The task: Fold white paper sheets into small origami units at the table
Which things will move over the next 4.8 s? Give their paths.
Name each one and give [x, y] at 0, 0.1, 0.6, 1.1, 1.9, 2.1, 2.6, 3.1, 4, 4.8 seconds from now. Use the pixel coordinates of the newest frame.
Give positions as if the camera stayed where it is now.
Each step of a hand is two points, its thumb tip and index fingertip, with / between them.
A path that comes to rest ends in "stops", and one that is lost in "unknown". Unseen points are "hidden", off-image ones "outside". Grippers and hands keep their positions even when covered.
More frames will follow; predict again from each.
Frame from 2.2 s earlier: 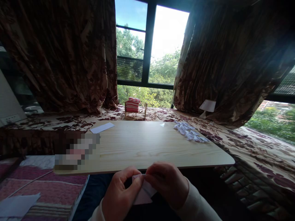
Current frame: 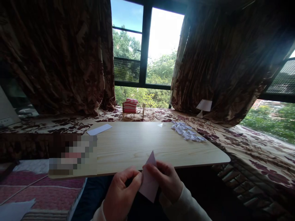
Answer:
white folded origami paper: [149, 179] [148, 181] [143, 187] [140, 175] [141, 175] [142, 179] [143, 182] [143, 182] [144, 183] [147, 181]
left hand: [143, 172]/[141, 186] [143, 173]/[140, 188] [141, 170]/[142, 183] [139, 166]/[145, 169] [143, 175]/[149, 167] [141, 177]/[148, 169] [138, 175]/[139, 166] [138, 172]/[139, 166] [140, 174]/[140, 167] [139, 176]/[138, 168]
right hand: [147, 165]/[146, 174] [147, 166]/[148, 174] [147, 172]/[140, 173] [143, 176]/[135, 173] [146, 172]/[137, 170] [146, 172]/[137, 171] [147, 171]/[142, 175] [147, 172]/[141, 176] [146, 172]/[145, 179] [147, 176]/[147, 169]

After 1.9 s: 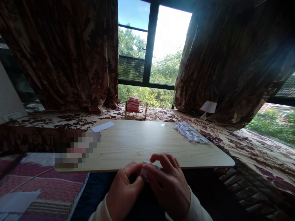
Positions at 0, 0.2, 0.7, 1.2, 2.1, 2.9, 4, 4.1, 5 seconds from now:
white folded origami paper: [146, 173] [147, 177] [147, 180] [147, 181] [148, 182] [151, 179] [156, 188] [154, 185] [148, 190]
left hand: [147, 174]/[153, 166] [146, 175]/[152, 168] [142, 173]/[143, 164] [143, 171]/[143, 164] [144, 173]/[144, 166] [144, 174]/[142, 166] [151, 181]/[150, 191] [149, 179]/[148, 186] [146, 169]/[144, 177]
right hand: [151, 171]/[142, 168] [151, 170]/[142, 169] [152, 170]/[146, 173] [152, 171]/[145, 175] [151, 171]/[150, 178] [152, 174]/[151, 168] [154, 165]/[156, 180] [157, 159]/[153, 175] [151, 177]/[150, 188]

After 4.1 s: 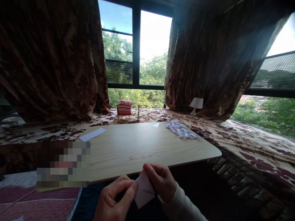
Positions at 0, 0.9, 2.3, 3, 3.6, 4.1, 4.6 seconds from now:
white folded origami paper: [144, 190] [137, 196] [144, 203] [141, 189] [140, 176] [139, 159] [141, 160]
left hand: [138, 185]/[139, 192] [134, 175]/[134, 184] unknown
right hand: [146, 163]/[144, 179] [140, 183]/[140, 194] [138, 189]/[140, 193] [144, 170]/[144, 177] [146, 168]/[149, 180] [146, 155]/[148, 163] [150, 149]/[148, 151]

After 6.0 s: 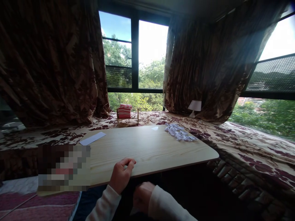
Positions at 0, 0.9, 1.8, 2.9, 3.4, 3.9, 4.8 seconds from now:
white folded origami paper: [135, 210] [137, 162] [136, 162] [138, 152] [138, 152] [138, 153] [137, 166]
left hand: [135, 159]/[137, 164] [131, 159]/[133, 157] [134, 162]/[134, 156] [135, 147]/[137, 145] unknown
right hand: [137, 203]/[132, 204] [142, 164]/[140, 154] [136, 171]/[136, 160] [141, 147]/[139, 149] unknown

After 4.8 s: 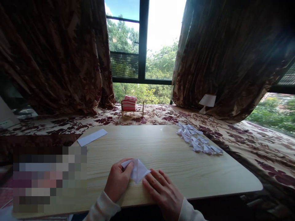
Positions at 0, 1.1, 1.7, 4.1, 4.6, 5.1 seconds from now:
white folded origami paper: [138, 171] [129, 154] [130, 155] [130, 158] [128, 157] [135, 172]
left hand: [134, 163]/[137, 160] [128, 151]/[129, 150] [125, 150]/[126, 148] [128, 154]/[129, 154] [126, 153]/[126, 152] [135, 162]/[136, 160]
right hand: [152, 194]/[142, 181] [136, 152]/[132, 150] [136, 151]/[134, 151] [136, 146]/[136, 150] [132, 167]/[132, 151] [139, 155]/[142, 156]

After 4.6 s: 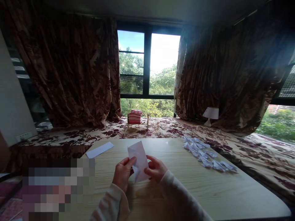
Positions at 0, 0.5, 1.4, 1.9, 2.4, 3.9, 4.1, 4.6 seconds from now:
white folded origami paper: [139, 161] [145, 175] [148, 196] [149, 200] [149, 202] [148, 212] [148, 214] [147, 215]
left hand: [137, 157]/[137, 158] [145, 165]/[146, 165] [142, 180]/[143, 185] [142, 184]/[143, 186] [143, 189]/[149, 186] [140, 198]/[145, 196] [139, 199]/[145, 198] [138, 200]/[144, 200]
right hand: [143, 171]/[141, 158] [149, 159]/[151, 162] [155, 183]/[159, 189] [154, 187]/[154, 189] [155, 187]/[155, 189] [151, 191]/[152, 195] [151, 193]/[151, 199] [156, 201]/[152, 205]

